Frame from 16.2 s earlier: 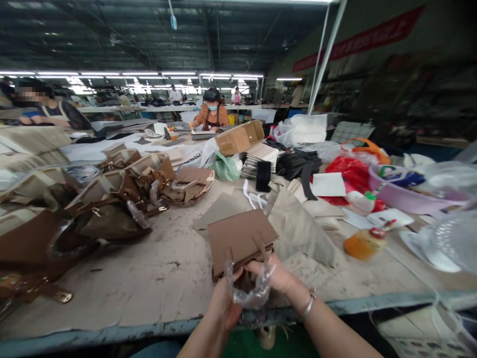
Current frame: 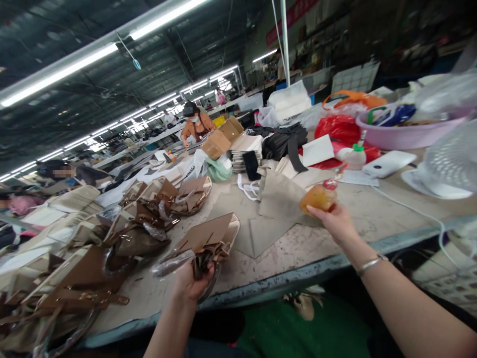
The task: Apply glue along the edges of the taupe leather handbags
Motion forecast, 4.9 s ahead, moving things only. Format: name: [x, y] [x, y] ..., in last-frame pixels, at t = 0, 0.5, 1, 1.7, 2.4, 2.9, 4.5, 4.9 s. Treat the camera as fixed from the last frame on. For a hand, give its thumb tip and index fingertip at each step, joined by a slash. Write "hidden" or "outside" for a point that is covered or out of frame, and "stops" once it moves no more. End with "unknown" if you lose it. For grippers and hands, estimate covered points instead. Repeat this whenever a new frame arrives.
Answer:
taupe leather handbag: [206, 244] [221, 254] [230, 254] [242, 260] [239, 256] [243, 246] [230, 237] [203, 235]
amber glue bottle with red nozzle: [318, 199] [316, 211] stops
left hand: [203, 255]/[200, 252] [217, 255]/[219, 254] [234, 265]/[237, 264] [238, 283]/[217, 253] [243, 249]/[240, 240] [237, 239]/[238, 240] [221, 238]/[231, 230] [197, 233]/[193, 228]
right hand: [306, 206]/[313, 202] [313, 227]/[326, 217] [246, 283]/[227, 269] [254, 252]/[241, 248] [255, 258]/[252, 255] [274, 238]/[255, 223] [276, 223]/[280, 192] [298, 204]/[284, 196]

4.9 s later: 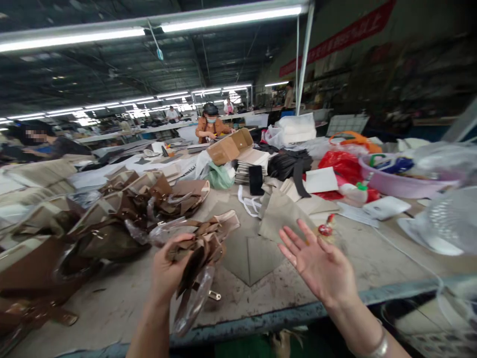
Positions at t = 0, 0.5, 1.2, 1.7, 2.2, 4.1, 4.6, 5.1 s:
taupe leather handbag: [203, 249] [201, 254] [199, 262] [199, 260] [200, 259] hidden hidden [227, 307]
amber glue bottle with red nozzle: [325, 238] [325, 238] [325, 238] [325, 238] [325, 238] [293, 246] [293, 251] [299, 254]
right hand: [321, 236]/[302, 222] [329, 239]/[302, 228] [274, 213]/[280, 203] [274, 219]/[277, 213] [267, 224]/[269, 225] [307, 251]/[293, 242] [310, 258]/[288, 253] [311, 257]/[289, 254]

